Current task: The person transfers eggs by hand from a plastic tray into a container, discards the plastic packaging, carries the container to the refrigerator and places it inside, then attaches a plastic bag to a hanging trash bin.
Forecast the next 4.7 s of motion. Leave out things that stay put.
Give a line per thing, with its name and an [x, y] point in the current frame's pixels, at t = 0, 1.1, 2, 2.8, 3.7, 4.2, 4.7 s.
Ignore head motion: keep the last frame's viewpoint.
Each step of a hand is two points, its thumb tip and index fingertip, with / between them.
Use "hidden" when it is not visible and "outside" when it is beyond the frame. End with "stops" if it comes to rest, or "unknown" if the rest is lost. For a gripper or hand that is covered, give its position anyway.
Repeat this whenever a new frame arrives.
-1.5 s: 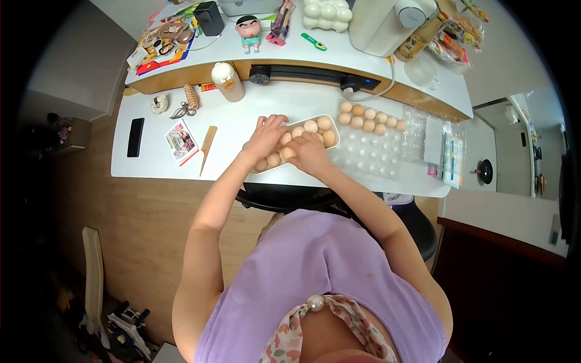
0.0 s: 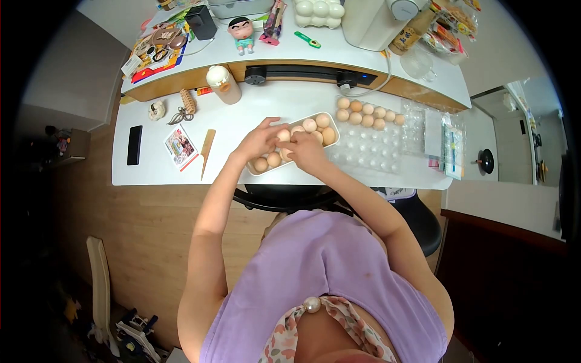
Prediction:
light brown egg: [379, 123] hidden [358, 136] [273, 145] stops
light brown egg: [399, 119] [401, 118] [407, 118] [276, 157] stops
left hand: [276, 141]/[286, 127] [383, 128]/[384, 124] [360, 143]/[365, 130] [269, 150]/[276, 140] [266, 151]/[272, 138] [265, 147]/[271, 133] [352, 122]/[361, 111]
right hand: [290, 154]/[281, 144] [401, 126]/[398, 116] [403, 124]/[408, 114] [276, 159]/[279, 154] [272, 162]/[279, 152] [355, 145]/[362, 138] [394, 131]/[402, 119]

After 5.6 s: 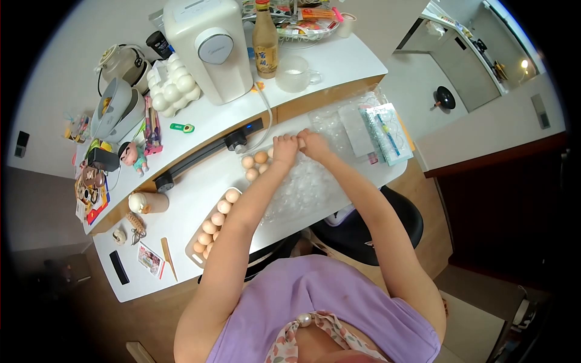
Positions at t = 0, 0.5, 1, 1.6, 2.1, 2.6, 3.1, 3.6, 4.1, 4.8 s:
pale egg: [254, 173] [230, 193] [190, 254] [195, 250] stops
pale egg: [300, 142] [292, 150] [197, 259] [204, 258] stops
pale egg: [263, 169] [263, 169] [263, 169] [263, 169] [263, 169] [263, 169] [263, 169] [252, 179] [238, 193] [190, 261]
left hand: [290, 148]/[292, 142] [228, 204]/[230, 188] [189, 263]/[187, 253] [193, 258]/[192, 247] [194, 259]/[191, 246] [178, 253]/[175, 244] [193, 237]/[191, 228] [267, 170]/[268, 165] [238, 202]/[234, 187] [193, 267]/[186, 255]
right hand: [303, 149]/[300, 139] [292, 157]/[293, 142] [199, 267]/[195, 256] [205, 262]/[203, 254] [205, 262]/[200, 253] [212, 238]/[207, 229] [284, 172]/[283, 159] [282, 171]/[280, 158] stops

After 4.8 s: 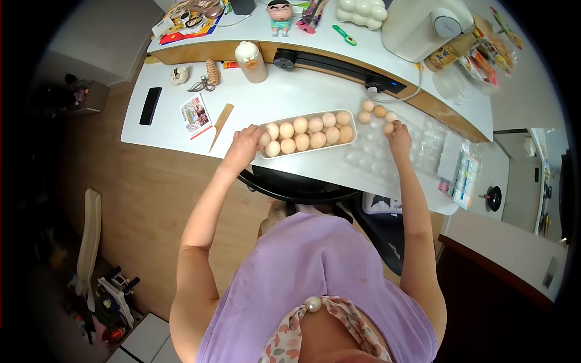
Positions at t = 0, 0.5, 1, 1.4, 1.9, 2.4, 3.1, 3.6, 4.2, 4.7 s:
light brown egg: [389, 128] [386, 123] [278, 137] [280, 135] [281, 134] [281, 134] [283, 134] hidden hidden hidden
light brown egg: [365, 117] [365, 117] [365, 117] [365, 117] [365, 117] [371, 111] [300, 132] stops
darker brown egg: [379, 111] [379, 111] [379, 111] [379, 111] [379, 111] [379, 111] [379, 111] [379, 111] [377, 109] [333, 124]
left hand: [260, 147]/[264, 131] [264, 147]/[263, 129] [264, 147]/[262, 129] [272, 146]/[268, 125] [336, 124]/[340, 110] [362, 126]/[367, 109] [289, 143]/[288, 127] [302, 140]/[304, 122] stops
right hand: [388, 133]/[394, 124] [383, 130]/[391, 120] [281, 146]/[279, 130] [287, 145]/[283, 126] [367, 120]/[366, 110] [370, 116]/[373, 105] [303, 139]/[299, 123] [335, 117]/[334, 106] [380, 113]/[377, 107] [333, 129]/[336, 116]

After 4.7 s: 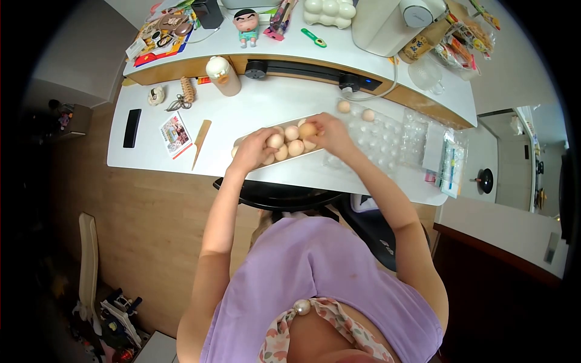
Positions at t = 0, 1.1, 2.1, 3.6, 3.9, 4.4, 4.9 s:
darker brown egg: [308, 131] [285, 140] hidden hidden hidden hidden [288, 141]
light brown egg: [344, 106] [344, 106] [346, 106] [305, 134] stops
pale egg: [369, 115] [369, 115] [369, 115] [322, 132] stops
left hand: [275, 150]/[277, 134] [274, 155]/[273, 140] [341, 111]/[346, 100] [303, 142]/[307, 129] [305, 140]/[304, 128] [304, 144]/[306, 130] [253, 115]/[241, 100]
right hand: [308, 136]/[310, 123] [286, 150]/[279, 132] [370, 126]/[372, 111] [323, 139]/[326, 124] [318, 140]/[320, 127] [318, 144]/[319, 129] [351, 131]/[361, 119]

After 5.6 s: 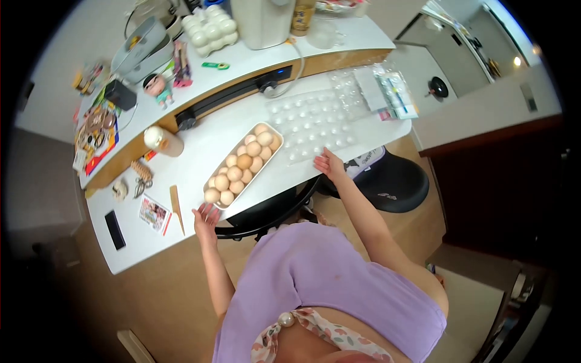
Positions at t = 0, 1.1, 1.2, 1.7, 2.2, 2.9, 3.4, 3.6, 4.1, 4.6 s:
clear plastic egg tray: [309, 125] [343, 148] [343, 145] [345, 154] [349, 161] [347, 162] [341, 123] [335, 108] [353, 132] [344, 132]
clear plastic lid with white label: [367, 90] [367, 90] [367, 90] [373, 87] [408, 107] [388, 141] [433, 144] [428, 153] [373, 132] [346, 131]
left hand: [192, 208]/[204, 204] [313, 166]/[314, 162] [312, 167]/[314, 162] [311, 174]/[316, 171] [308, 158]/[318, 166] [300, 150]/[316, 163] [301, 141]/[310, 144] [294, 137]/[303, 137] [323, 145]/[314, 139] [306, 155]/[292, 138]
right hand: [325, 147]/[321, 154] [388, 142]/[383, 150] [382, 122]/[379, 130] [395, 102]/[392, 105] [435, 78]/[431, 80] [400, 102]/[400, 105] [441, 168]/[437, 165] [429, 179]/[426, 174] [365, 160]/[361, 152] [397, 174]/[388, 152]

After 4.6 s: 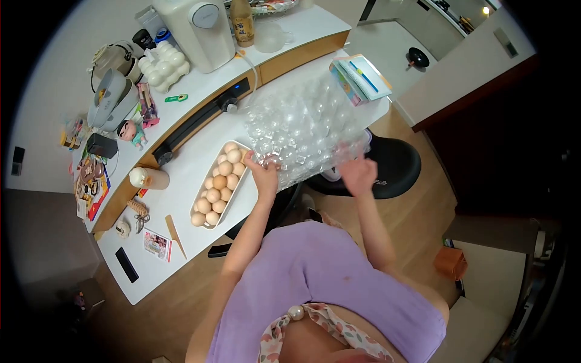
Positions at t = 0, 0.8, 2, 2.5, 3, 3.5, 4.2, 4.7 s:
clear plastic egg tray: [301, 132] [332, 152] [446, 276] [465, 235] [463, 222] [451, 226] stops
clear plastic lid with white label: [307, 129] [335, 148] [448, 277] [465, 235] [464, 223] [451, 227] stops
left hand: [273, 163]/[255, 150] [298, 161]/[297, 155] [447, 231]/[447, 227] [457, 193]/[454, 191] [450, 191]/[446, 187] [436, 191]/[433, 187] [432, 188]/[430, 184] [445, 194]/[441, 191]
right hand: [370, 160]/[357, 139] [379, 142]/[368, 141] [440, 294]/[435, 292] [462, 243]/[460, 243] [459, 226]/[459, 230] [447, 234]/[445, 237] [446, 231]/[445, 237] [441, 233]/[439, 233]

